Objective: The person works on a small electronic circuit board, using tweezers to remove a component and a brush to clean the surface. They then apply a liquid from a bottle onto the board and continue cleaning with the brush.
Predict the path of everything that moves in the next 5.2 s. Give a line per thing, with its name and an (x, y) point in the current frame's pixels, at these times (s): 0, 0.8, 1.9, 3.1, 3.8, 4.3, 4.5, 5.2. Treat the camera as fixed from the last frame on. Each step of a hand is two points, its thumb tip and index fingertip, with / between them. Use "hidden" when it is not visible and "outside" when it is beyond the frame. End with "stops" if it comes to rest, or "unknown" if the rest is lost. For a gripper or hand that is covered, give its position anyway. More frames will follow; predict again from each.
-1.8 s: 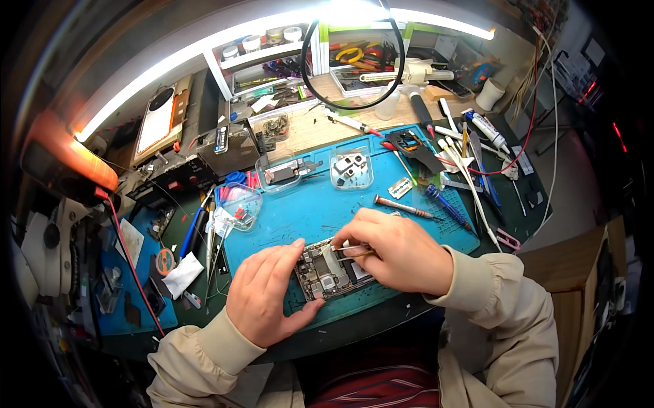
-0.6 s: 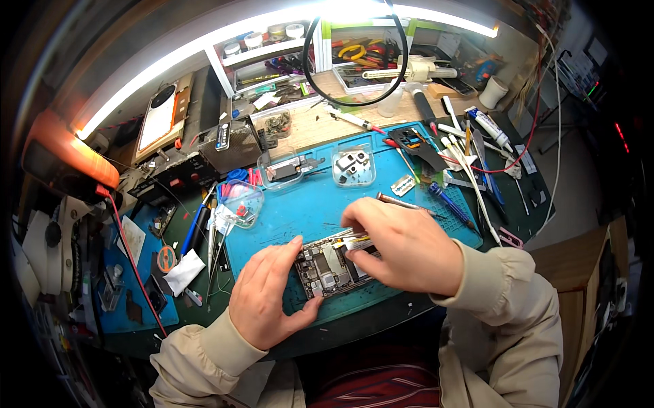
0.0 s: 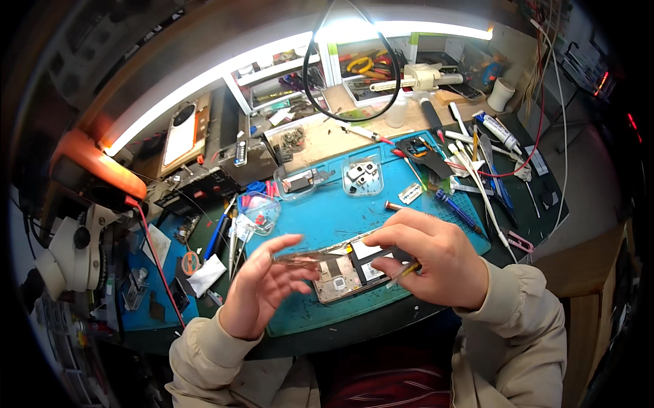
small phone circuit board: (296, 262) (319, 256) (313, 259) (338, 271) (279, 250) (232, 219) (231, 213) (190, 211)
opened smartphone chassis: (358, 267) (355, 268) (355, 268) (355, 268) (355, 268) (358, 266) (377, 267) (191, 135)
metal tweezers: (405, 272) (354, 255) hidden hidden (433, 217) hidden hidden hidden
left hand: (266, 256)/(295, 235) (283, 242)/(318, 244) (328, 294)/(288, 227) (330, 287)/(304, 234) (237, 260)/(299, 208) (189, 230)/(239, 185) (186, 222)/(241, 181) (152, 227)/(198, 188)
right hand: (379, 264)/(373, 243) (353, 264)/(302, 216) (343, 288)/(309, 218) (359, 314)/(312, 252) (432, 219)/(430, 204) (384, 269)/(368, 232) (394, 258)/(386, 242) (190, 117)/(199, 118)

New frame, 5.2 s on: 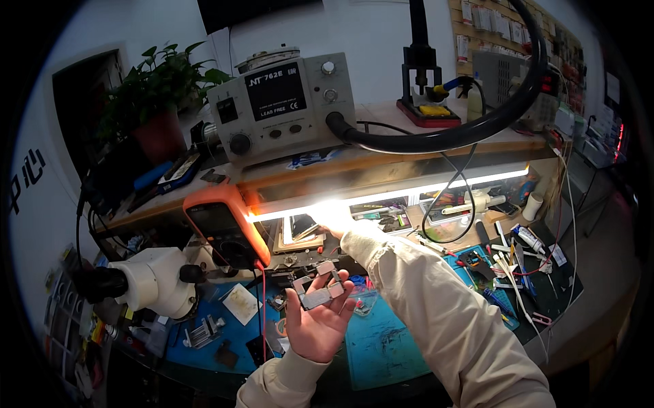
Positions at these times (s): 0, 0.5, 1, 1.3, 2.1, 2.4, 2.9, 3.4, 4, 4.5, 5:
small phone circuit board: (319, 286) (347, 297) (373, 312) (382, 319) (385, 323) (385, 321) (384, 319) (380, 317) (397, 331) (400, 336) (390, 338)
left hand: (281, 289)/(325, 270) (309, 300)/(350, 277) (373, 332)/(357, 279) (383, 347)/(371, 296) (386, 352)/(372, 299) (389, 350)/(371, 295) (388, 347)/(368, 293) (386, 344)/(363, 291) (393, 350)/(378, 297) (397, 358)/(400, 330) (384, 333)/(389, 325)
right hand: (303, 207)/(307, 210) (357, 245)/(352, 242) (407, 310)/(395, 309) (401, 321)/(387, 320) (401, 320)/(397, 325) (401, 321)/(396, 326) (400, 321)/(395, 326) (400, 316)/(396, 325) (423, 334)/(420, 326) (421, 340)/(413, 330) (488, 286)/(484, 280)

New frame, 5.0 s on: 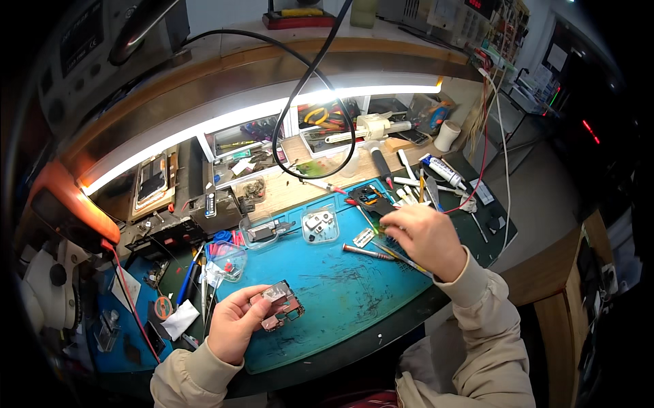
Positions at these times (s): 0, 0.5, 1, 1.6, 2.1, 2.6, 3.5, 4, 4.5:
small phone circuit board: (277, 305) (281, 311) (279, 318) (274, 314) (276, 317) (277, 321) (279, 322) stops
metal tweezers: (405, 260) (389, 253) (315, 277) (297, 293) (297, 295) (301, 299) (303, 301) (326, 288) (325, 288)
left hand: (265, 300)/(273, 288) (277, 316)/(279, 296) (286, 317)/(281, 293) (280, 311)/(279, 293) (282, 313)/(281, 295) (286, 317)/(284, 300) (288, 322)/(280, 305) stops
right hand: (392, 230)/(386, 222) (387, 255)/(388, 245) (329, 283)/(322, 278) (307, 296)/(303, 291) (306, 299)/(301, 292) (303, 304)/(303, 298) (314, 304)/(305, 298) (318, 307)/(308, 300) (315, 309)/(307, 304)

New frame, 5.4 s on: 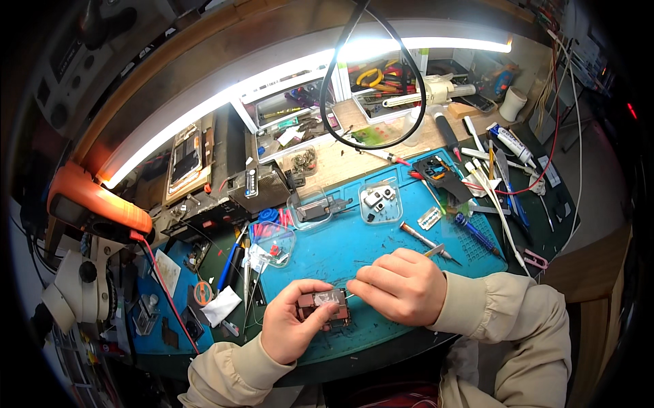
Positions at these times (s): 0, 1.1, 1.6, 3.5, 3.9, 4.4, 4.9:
left hand: (332, 309)/(328, 287) (326, 305)/(327, 283) (323, 302)/(325, 282) (319, 300)/(327, 286) (324, 301)/(332, 284) (333, 305)/(340, 289) (334, 306)/(345, 294)
right hand: (371, 296)/(359, 284) (359, 294)/(356, 288) (351, 297)/(355, 290) (361, 298)/(351, 286) (366, 299)/(353, 287) (374, 306)/(356, 293) (373, 304)/(355, 298)

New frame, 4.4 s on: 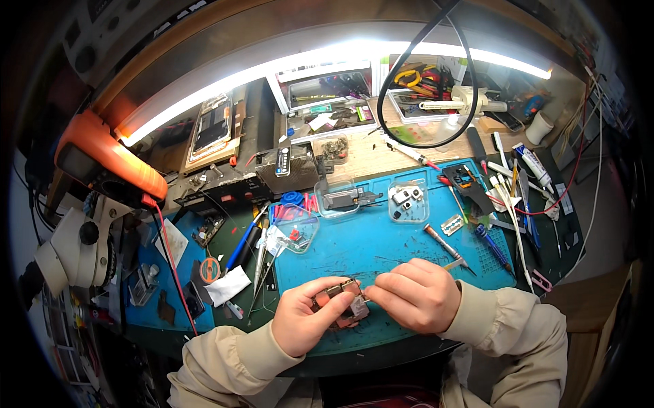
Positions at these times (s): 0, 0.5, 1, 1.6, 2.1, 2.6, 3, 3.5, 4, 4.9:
metal tweezers: (401, 286) (399, 283) (399, 283) (400, 284) (394, 289) (394, 290) (397, 289) (400, 284) (428, 247) (430, 268)
small silver shield cover: hidden hidden hidden hidden hidden hidden hidden hidden (385, 243) (387, 278)
left hand: (347, 298)/(355, 283) (349, 300)/(359, 288) (350, 301)/(361, 291) (351, 296)/(362, 286) (351, 295)/(362, 286) (352, 293)/(363, 286) (351, 293)/(361, 284) (349, 288)/(357, 282) (342, 277)/(359, 277) (341, 300)/(348, 282)
right hand: (387, 304)/(373, 288) (387, 302)/(372, 293) (383, 305)/(373, 299) (386, 300)/(374, 290) (382, 301)/(377, 295) (381, 301)/(375, 295) (378, 301)/(373, 294) (375, 302)/(360, 293) (400, 246)/(399, 237) (414, 277)/(403, 259)

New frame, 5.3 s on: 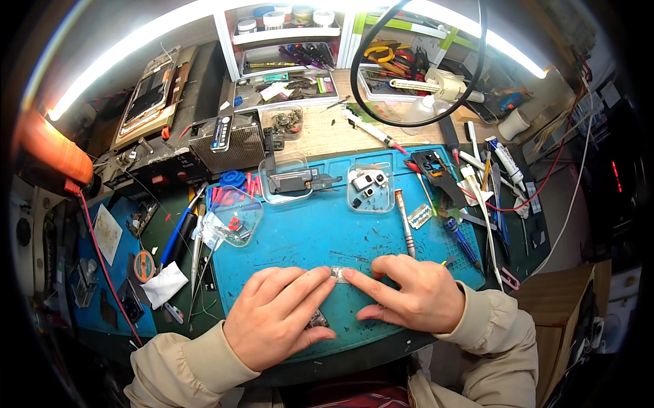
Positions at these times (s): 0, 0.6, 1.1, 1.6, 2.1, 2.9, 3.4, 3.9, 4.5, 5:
small phone circuit board: (316, 319) (316, 319) (316, 319) (298, 314) (295, 322) (303, 303) (305, 298) (309, 312) stops
metal tweezers: (414, 273) (400, 267) (383, 262) (373, 270) hidden hidden hidden (386, 233) (440, 257) (447, 268)
small silver shield cover: (339, 274) (345, 275) (344, 274) (340, 282) (383, 188) (374, 198) (369, 203) stops
left hand: (324, 336)/(329, 282) (325, 334)/(329, 283) (264, 285)/(271, 247) (297, 341)/(300, 277) (283, 313)/(293, 292) (282, 299)/(283, 276) (281, 299)/(284, 274) (284, 306)/(289, 291) (292, 344)/(295, 304) (281, 318)/(279, 304)
right hand: (365, 317)/(347, 273) (385, 271)/(380, 254) (371, 280)/(383, 264) (357, 281)/(361, 271) (398, 184)/(400, 175) (388, 197)/(389, 190) (377, 224)/(383, 219) (388, 249)/(367, 215) (436, 266)/(438, 248) (505, 253)/(506, 245)

